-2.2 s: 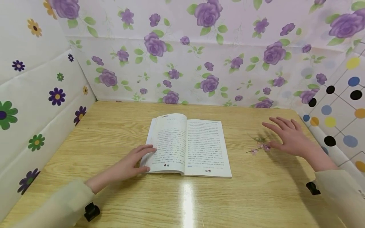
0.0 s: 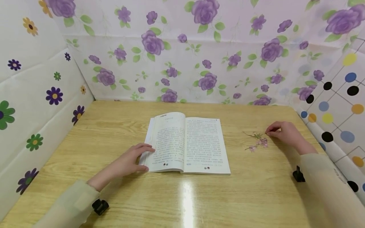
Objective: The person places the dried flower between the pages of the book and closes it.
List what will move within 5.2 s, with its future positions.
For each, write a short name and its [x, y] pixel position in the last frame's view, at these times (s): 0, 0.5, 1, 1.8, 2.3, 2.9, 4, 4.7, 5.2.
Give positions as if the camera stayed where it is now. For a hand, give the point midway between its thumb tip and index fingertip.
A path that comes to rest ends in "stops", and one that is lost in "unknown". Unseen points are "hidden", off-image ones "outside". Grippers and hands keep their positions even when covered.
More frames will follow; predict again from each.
orange dried flower sprig: [258, 136] [258, 135] [257, 130] [239, 124] [217, 129] [200, 136] [191, 142] stops
right hand: [262, 132] [263, 130] [263, 124] [244, 119] [223, 124] [206, 130] [196, 137] [197, 136] [202, 140]

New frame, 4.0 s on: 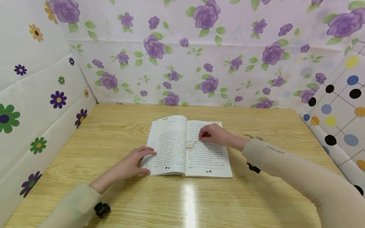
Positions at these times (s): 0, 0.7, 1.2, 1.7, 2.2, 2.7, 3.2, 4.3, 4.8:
right hand: [198, 140] [199, 139] [204, 142] [209, 157] [212, 170] [213, 172] [216, 172] [222, 155] [221, 143]

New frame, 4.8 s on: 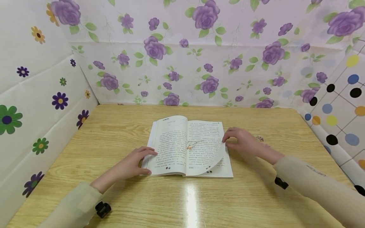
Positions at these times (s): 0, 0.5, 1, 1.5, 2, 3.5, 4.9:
right hand: [221, 143] [216, 132] [205, 121] [178, 112] [158, 118] [155, 135] [159, 130]

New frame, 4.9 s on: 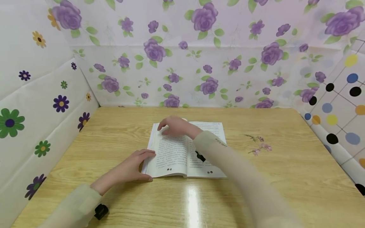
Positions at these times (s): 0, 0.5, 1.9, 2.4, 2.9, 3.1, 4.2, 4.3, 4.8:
purple dried flower sprig with green leaves: [255, 138] [255, 138] [255, 138] [255, 138] hidden hidden hidden hidden [240, 132]
right hand: [159, 132] [178, 117] [240, 120] [244, 134] [241, 137] [240, 138] [236, 141] stops

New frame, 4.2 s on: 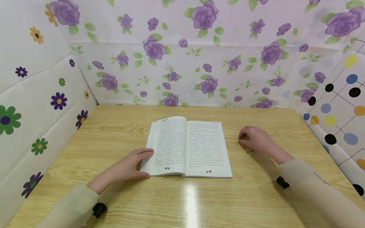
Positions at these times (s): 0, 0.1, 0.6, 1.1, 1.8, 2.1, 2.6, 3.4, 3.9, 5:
purple dried flower sprig with green leaves: hidden hidden [239, 131] [235, 135] [237, 134] [236, 133] [239, 131] [234, 139] [234, 134] [208, 129]
right hand: [235, 140] [236, 141] [235, 141] [239, 141] [245, 138] [244, 138] [244, 138] [242, 137] [243, 130] [217, 124]

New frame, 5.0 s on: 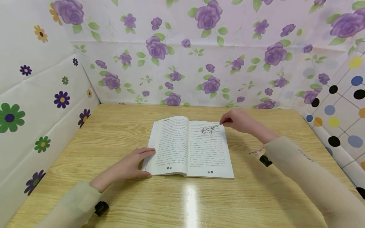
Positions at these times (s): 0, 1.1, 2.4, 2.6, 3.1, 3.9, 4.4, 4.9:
purple dried flower sprig with green leaves: [210, 129] [195, 140] stops
right hand: [219, 125] [203, 134] [206, 134] [207, 134] [211, 146] [213, 170] [215, 171] [219, 164]

